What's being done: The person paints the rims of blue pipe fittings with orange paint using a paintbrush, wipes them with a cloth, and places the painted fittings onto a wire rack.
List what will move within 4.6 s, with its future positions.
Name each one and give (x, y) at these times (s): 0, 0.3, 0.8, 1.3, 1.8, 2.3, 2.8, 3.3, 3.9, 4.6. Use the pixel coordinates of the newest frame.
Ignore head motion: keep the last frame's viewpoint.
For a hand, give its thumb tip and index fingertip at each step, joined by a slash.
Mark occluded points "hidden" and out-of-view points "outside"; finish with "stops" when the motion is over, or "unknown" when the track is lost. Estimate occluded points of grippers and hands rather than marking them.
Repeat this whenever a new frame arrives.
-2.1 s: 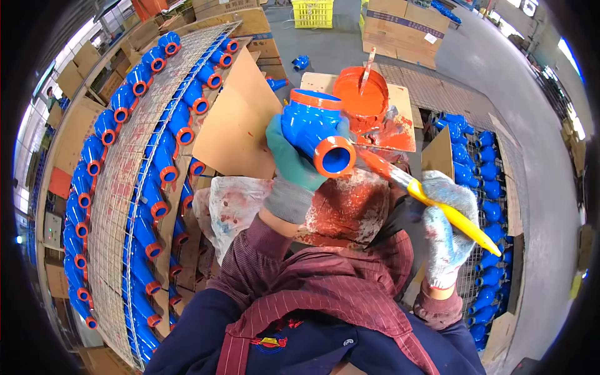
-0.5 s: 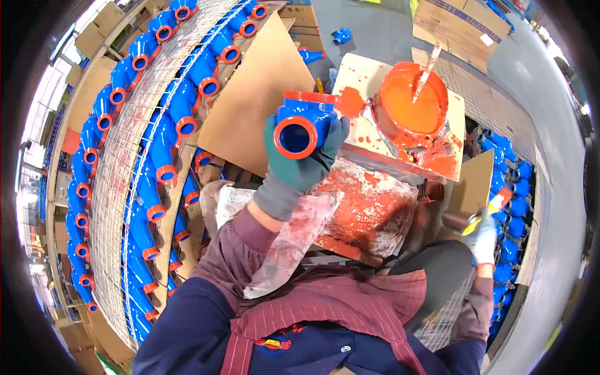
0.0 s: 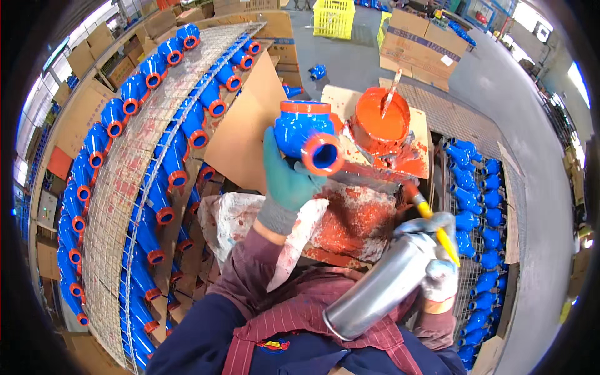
blue pipe fitting: (306, 133) (270, 89) (296, 125) (310, 121) (332, 133) (338, 140) (303, 130) (236, 129) (235, 131) (223, 132)
yellow-handled paintbrush: (429, 217) (415, 235) (390, 222) (415, 215) (402, 212) (375, 201) (469, 182) (422, 188) (463, 197) (423, 222)
silver spray can: (380, 286) (367, 291) (351, 279) (379, 251) (361, 252) (340, 248) (418, 212) (397, 212) (436, 211) hidden
left hand: (269, 127)/(311, 120) (232, 106)/(287, 81) (260, 120)/(307, 104) (269, 116)/(307, 102) (320, 126)/(354, 118) (301, 136)/(364, 129) (271, 128)/(304, 114) (226, 125)/(247, 110) (228, 124)/(247, 111) (221, 125)/(235, 115)
right hand: (429, 266)/(431, 220) (413, 261)/(403, 214) (358, 262)/(376, 201) (372, 248)/(406, 190) (344, 262)/(382, 190) (324, 244)/(351, 181) (426, 197)/(468, 155) (397, 201)/(411, 183) (441, 216)/(451, 198) (408, 231)/(413, 222)

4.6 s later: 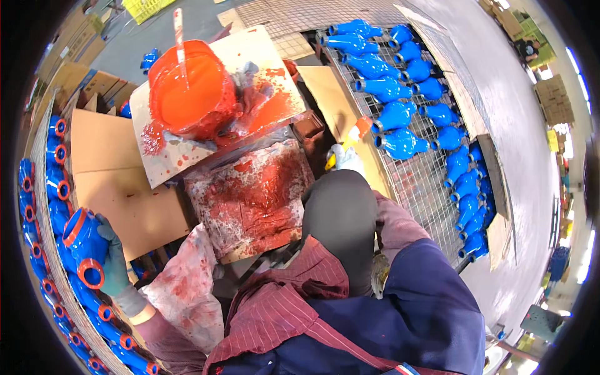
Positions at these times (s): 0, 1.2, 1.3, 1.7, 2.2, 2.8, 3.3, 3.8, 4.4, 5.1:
blue pipe fitting: (86, 244) (94, 223) (91, 226) (91, 239) (105, 251) (121, 284) (86, 290) (130, 319) (143, 230) (111, 296)
yellow-handled paintbrush: (347, 143) (184, 254) (162, 308) (156, 371) outside outside outside (104, 321) (64, 244) (119, 295)
left hand: (80, 243)/(81, 218) (79, 252)/(92, 197) (77, 255)/(86, 200) (77, 272)/(74, 220) (89, 287)/(90, 225) (99, 313)/(92, 256) (126, 312)/(64, 284) unknown
right hand: (334, 163)/(335, 151) (232, 287)/(213, 235) (203, 317)/(182, 303) (177, 358)/(161, 361) outside outside/(334, 340) (183, 367)/(158, 357) (213, 270)/(183, 250) (233, 292)/(191, 222) (132, 298)/(123, 281)

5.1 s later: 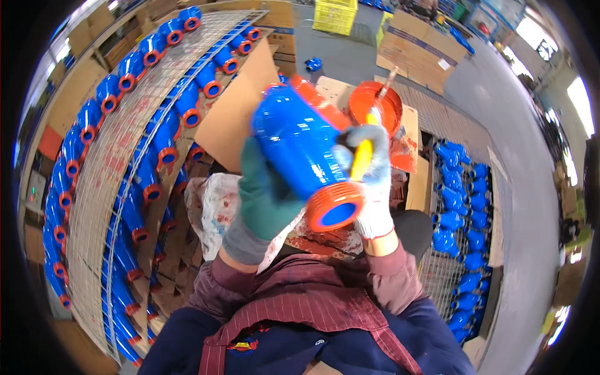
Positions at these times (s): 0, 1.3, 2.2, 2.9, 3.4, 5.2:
blue pipe fitting: (300, 141) (229, 108) (226, 109) (224, 113) (235, 110) (251, 118)
yellow-handled paintbrush: (367, 141) (310, 138) stops
paint-stained white cloth: (220, 211) (220, 211) (220, 211) (220, 211) (334, 235) (419, 207)
brown cardboard sheet: (418, 186) (413, 223) (426, 229) (424, 207) stops
left hand: (307, 177)/(301, 134) (221, 104)/(241, 95) (217, 110)/(244, 100) (194, 114)/(241, 95) (203, 101)/(253, 75) (236, 113)/(252, 109)
right hand: (327, 156)/(353, 142) (390, 250)/(409, 235) (450, 243)/(460, 231) (263, 203)/(261, 191) (434, 193)/(405, 185) (395, 195)/(393, 193)

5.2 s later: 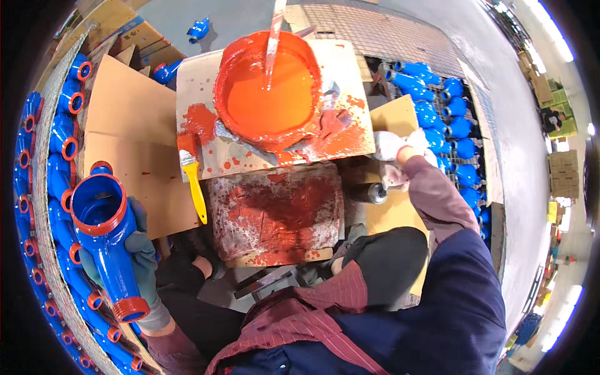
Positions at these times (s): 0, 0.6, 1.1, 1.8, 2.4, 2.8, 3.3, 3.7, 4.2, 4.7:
blue pipe fitting: (105, 230) (194, 231) (192, 269) (209, 289) (195, 297) (142, 297) hidden outside outside outside
paint-stained white cloth: (398, 155) (405, 312) (367, 313) (360, 324) (404, 343) (316, 369) (285, 373) (262, 369) outside (119, 351)
left hand: (85, 256)/(103, 204) (183, 297)/(154, 216) (236, 333)/(119, 290) (241, 350)/(131, 309) (231, 349)/(123, 327) (185, 354)/(84, 308) unknown
right hand: (363, 154)/(360, 150) (420, 349)/(415, 300) (276, 373)/(224, 370) (288, 372)/outside outside outside outside/(160, 340) outside/(164, 360) unknown

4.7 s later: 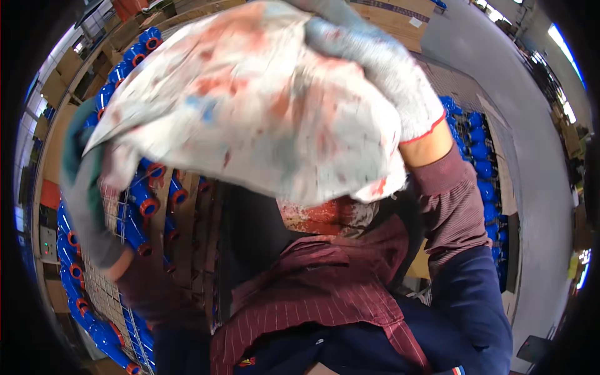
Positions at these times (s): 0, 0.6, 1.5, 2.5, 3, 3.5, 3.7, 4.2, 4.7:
blue pipe fitting: hidden hidden (478, 194) (477, 201) (521, 183) (303, 144) (273, 122) (275, 105) (297, 112)
yellow-handled paintbrush: (288, 119) (288, 119) (463, 168) (493, 189) (561, 143) (421, 85) (416, 95) (375, 81) (420, 105)
paint-stained white cloth: (253, 103) (244, 180) stops
left hand: (108, 138)/(104, 102) (239, 151)/(239, 116) (260, 75)/(253, 54) (271, 113)/(253, 74) (442, 207)/(452, 119) (269, 121)/(327, 120) (270, 107)/(317, 99) (237, 104)/(267, 99) (290, 155)/(294, 122)
right hand: (321, 33)/(295, 6) (302, 136)/(291, 120) (448, 172)/(448, 168) (479, 203)/(488, 190) (518, 166)/(549, 138) (452, 83)/(423, 64) (440, 93)/(420, 82) (369, 83)/(376, 85) (436, 98)/(429, 99)

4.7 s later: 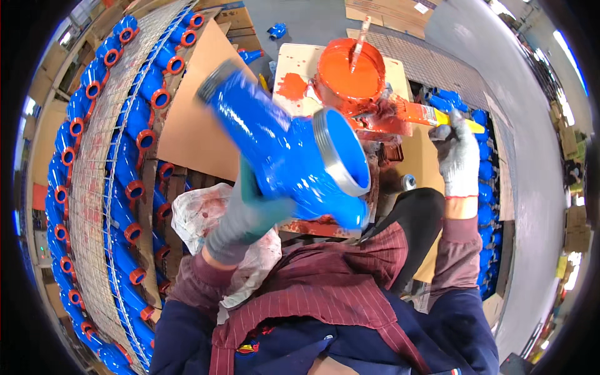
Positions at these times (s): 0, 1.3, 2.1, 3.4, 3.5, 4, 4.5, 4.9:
blue pipe fitting: (295, 159) (389, 242) (338, 212) (364, 200) (352, 205) (380, 222) (369, 210) (385, 197)
yellow-handled paintbrush: (436, 117) (472, 206) (351, 115) (481, 120) (459, 116) (376, 129) (439, 164) (421, 147)
left hand: (286, 195)/(289, 143) (307, 179)/(390, 189) (313, 244)/(328, 180) (318, 136)/(361, 134) (331, 184)/(348, 163) (351, 250)/(359, 193) (348, 193)/(344, 179) (319, 168)/(374, 174)
right hand: (454, 111)/(446, 111) (477, 237)/(482, 210) (348, 124)/(364, 128) (502, 115)/(489, 109) (475, 104)/(465, 106) (371, 139)/(383, 136) (439, 165)/(439, 159) (439, 157)/(434, 151)

